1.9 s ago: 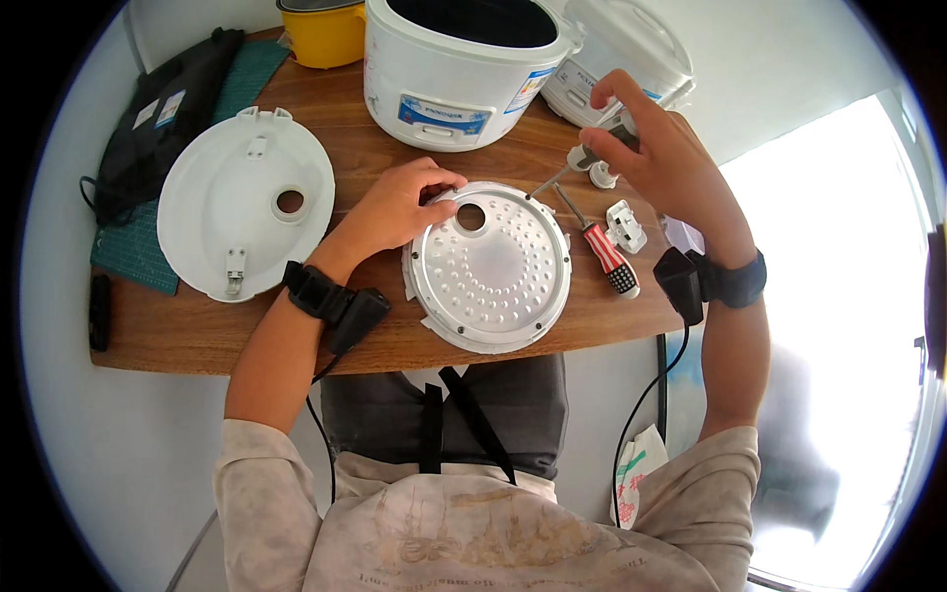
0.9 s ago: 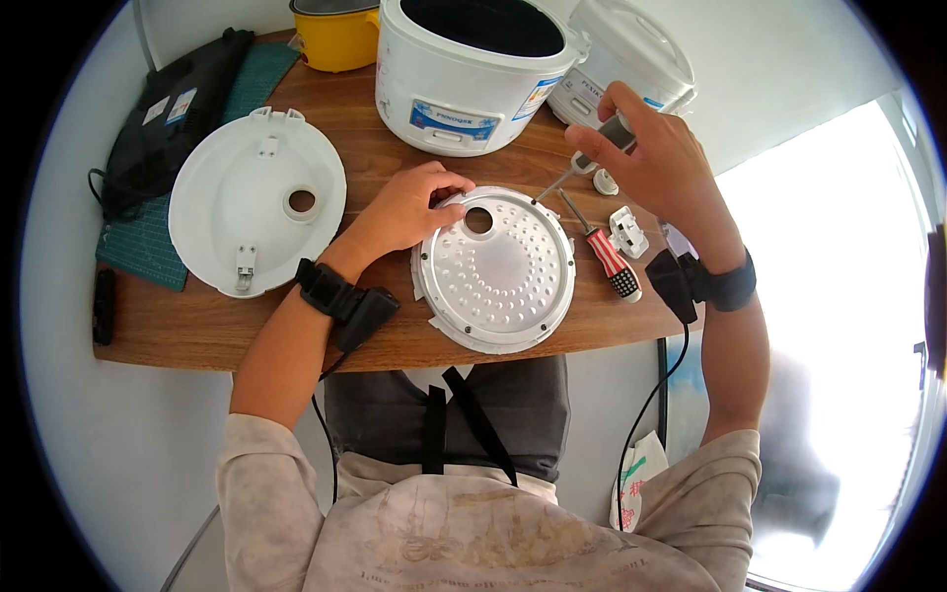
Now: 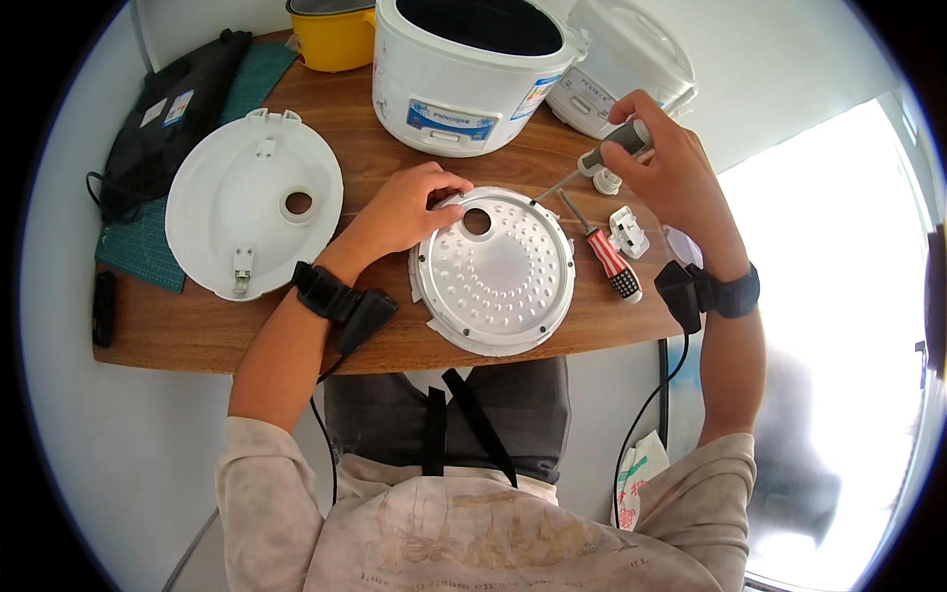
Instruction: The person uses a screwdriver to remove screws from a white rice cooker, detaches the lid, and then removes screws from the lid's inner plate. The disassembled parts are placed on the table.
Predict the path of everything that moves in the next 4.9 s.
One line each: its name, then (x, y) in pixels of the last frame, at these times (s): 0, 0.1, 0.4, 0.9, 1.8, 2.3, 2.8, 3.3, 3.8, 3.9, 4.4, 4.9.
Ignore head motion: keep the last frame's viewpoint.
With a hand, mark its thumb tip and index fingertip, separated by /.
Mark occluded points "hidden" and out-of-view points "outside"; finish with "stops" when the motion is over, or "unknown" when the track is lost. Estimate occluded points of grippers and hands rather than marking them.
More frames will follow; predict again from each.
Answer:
right hand: (595, 136)/(621, 126) (597, 135)/(624, 130) (599, 136)/(621, 135) (595, 149)/(619, 125) (610, 143)/(639, 150) (611, 139)/(637, 145) (588, 135)/(626, 138) (578, 142)/(607, 120) (577, 151)/(599, 129) (580, 154)/(604, 132) (584, 149)/(612, 132) (596, 147)/(614, 126)

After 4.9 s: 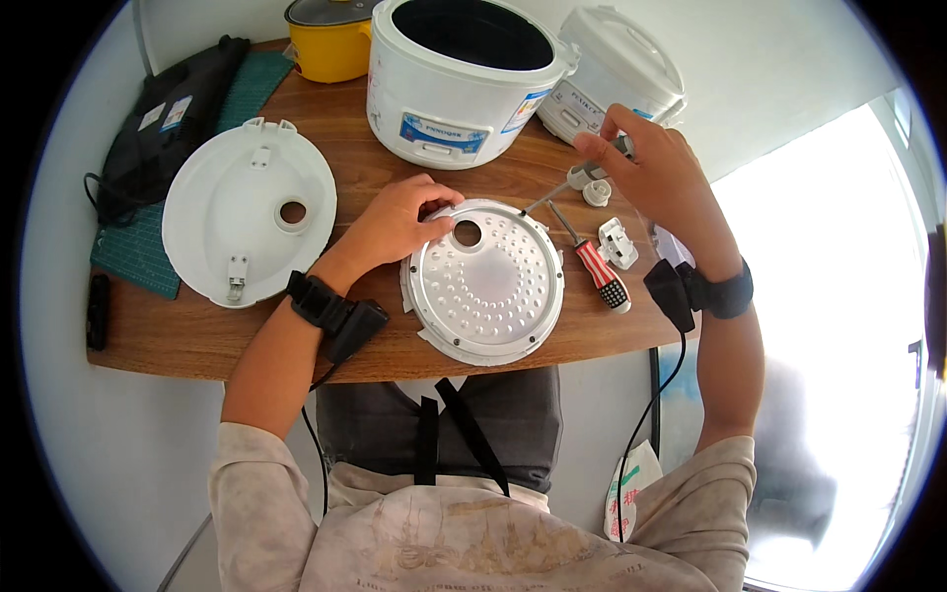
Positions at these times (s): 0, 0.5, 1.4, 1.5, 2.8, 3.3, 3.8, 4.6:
gray-handled screwdriver: (583, 173) (583, 173) (600, 189) (599, 189) (597, 187) (588, 187) (580, 186) (587, 188)
right hand: (590, 161)/(608, 140) (585, 158)/(612, 136) (612, 187)/(621, 167) (612, 188)/(621, 168) (613, 192)/(622, 167) (602, 191)/(605, 166) (580, 175)/(603, 150) (607, 198)/(611, 166)

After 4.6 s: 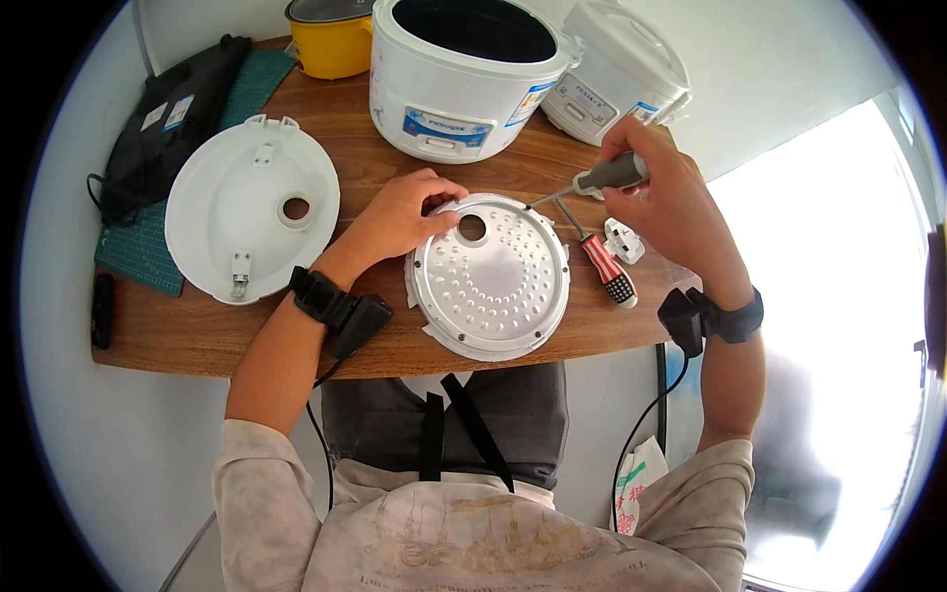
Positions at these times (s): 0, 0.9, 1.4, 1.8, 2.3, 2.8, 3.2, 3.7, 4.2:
gray-handled screwdriver: (590, 181) (622, 216) (630, 230) (597, 254) (611, 264) (611, 269) (589, 231) (558, 193) (548, 186)
small dark screw: (528, 207) (536, 234) (535, 239) (488, 241) (482, 245) (473, 280) stops
left hand: (457, 218)/(460, 197) (457, 219)/(460, 197) (457, 219)/(462, 197) (478, 254)/(482, 225) (475, 263)/(483, 250) (483, 256)/(484, 239) (438, 197)/(447, 187) (450, 219)/(452, 197) (452, 219)/(452, 197)
right hand: (611, 190)/(614, 158) (642, 220)/(652, 198) (657, 212)/(666, 216) (634, 243)/(637, 246) (646, 259)/(644, 261) (649, 262)/(645, 263) (626, 224)/(632, 223) (582, 184)/(601, 182) (572, 175)/(591, 171)

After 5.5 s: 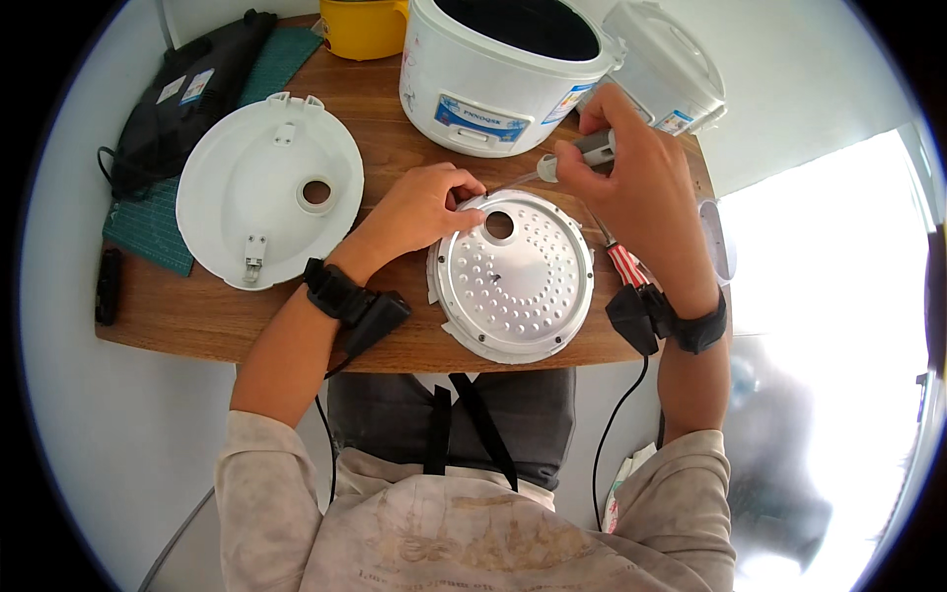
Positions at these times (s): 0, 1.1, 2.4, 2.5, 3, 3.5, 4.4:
gray-handled screwdriver: (552, 167) (569, 156) (558, 151) (570, 169) (581, 205) (571, 211) (571, 213)
small dark screw: (487, 197) (488, 196) (488, 198) (492, 197) (497, 178) (492, 190) (492, 193)
right hand: (564, 148)/(595, 129) (578, 121)/(619, 121) (558, 134)/(590, 125) (575, 160)/(598, 149) (594, 211)/(601, 198) (585, 214)/(591, 205) (584, 214)/(594, 210)

